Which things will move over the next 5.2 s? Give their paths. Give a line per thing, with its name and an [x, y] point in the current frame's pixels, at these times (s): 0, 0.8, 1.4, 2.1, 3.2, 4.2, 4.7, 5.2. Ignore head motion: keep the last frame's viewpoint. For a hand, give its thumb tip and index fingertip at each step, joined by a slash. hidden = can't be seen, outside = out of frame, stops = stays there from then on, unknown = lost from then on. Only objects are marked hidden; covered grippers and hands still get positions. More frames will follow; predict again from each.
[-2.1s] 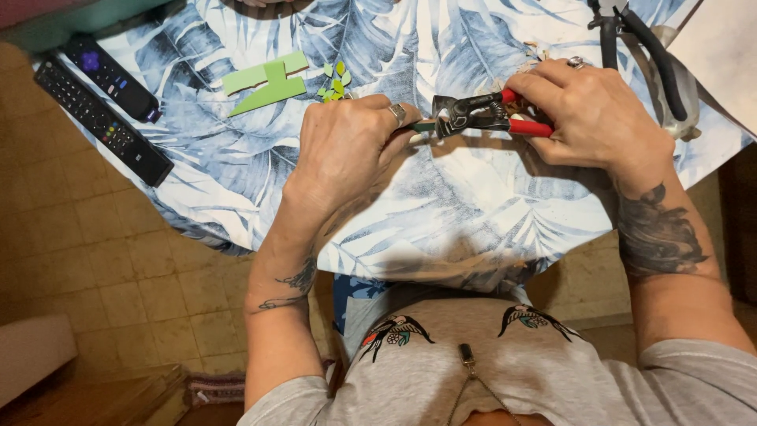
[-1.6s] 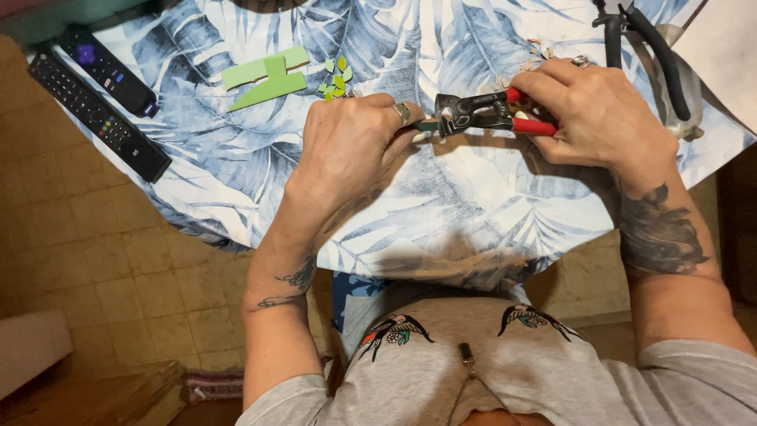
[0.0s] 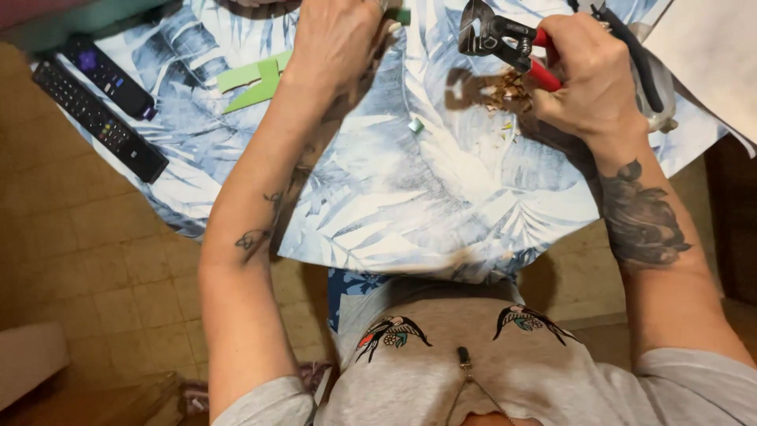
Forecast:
red-handled tile nippers: [515, 44] [516, 59] [486, 80] [489, 83] [488, 88] [489, 94] [483, 97] [482, 99]
small dark green glass piece: [415, 124] [421, 48] [435, 65] [436, 76] [435, 79] [433, 90] [428, 95] [427, 96]
right hand: [551, 71]/[542, 41] [541, 85]/[523, 68] [513, 105]/[500, 60] [520, 111]/[501, 60] [515, 117]/[498, 68] [526, 114]/[505, 87] [517, 123]/[485, 78] [519, 123]/[485, 79]

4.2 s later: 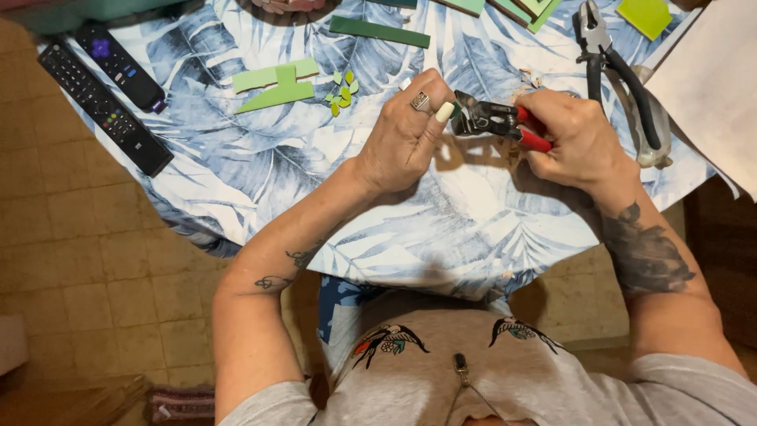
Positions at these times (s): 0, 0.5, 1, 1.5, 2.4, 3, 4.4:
small dark green glass piece: [454, 112] [449, 116] [448, 118] [449, 117] [448, 111] [448, 121] [446, 128]
left hand: [443, 107]/[444, 122] [436, 109]/[433, 122] [437, 116]/[433, 123] [441, 112]/[442, 123] [439, 109]/[441, 117] [428, 125]/[433, 124] [432, 127]/[429, 133]
right hand: [535, 143]/[517, 115] [528, 150]/[500, 105] [528, 150]/[500, 106] [528, 148]/[509, 113] [524, 145]/[508, 109] [523, 150]/[503, 106] [528, 155]/[506, 117]

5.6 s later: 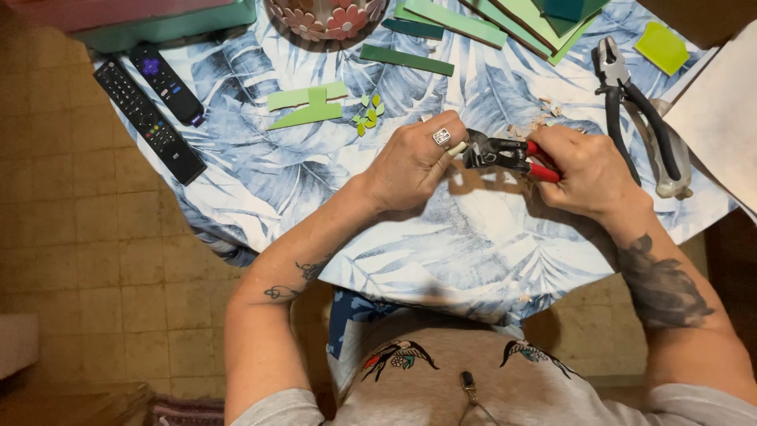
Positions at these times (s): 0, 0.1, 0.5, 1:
small dark green glass piece: [466, 150] [467, 148] [467, 139] [471, 132]
left hand: [453, 148]/[454, 152] [456, 146]/[457, 151] [459, 131]/[455, 148] [459, 122]/[464, 144]
right hand: [550, 176]/[534, 147] [551, 176]/[531, 146] [544, 177]/[522, 129] [530, 173]/[515, 125]

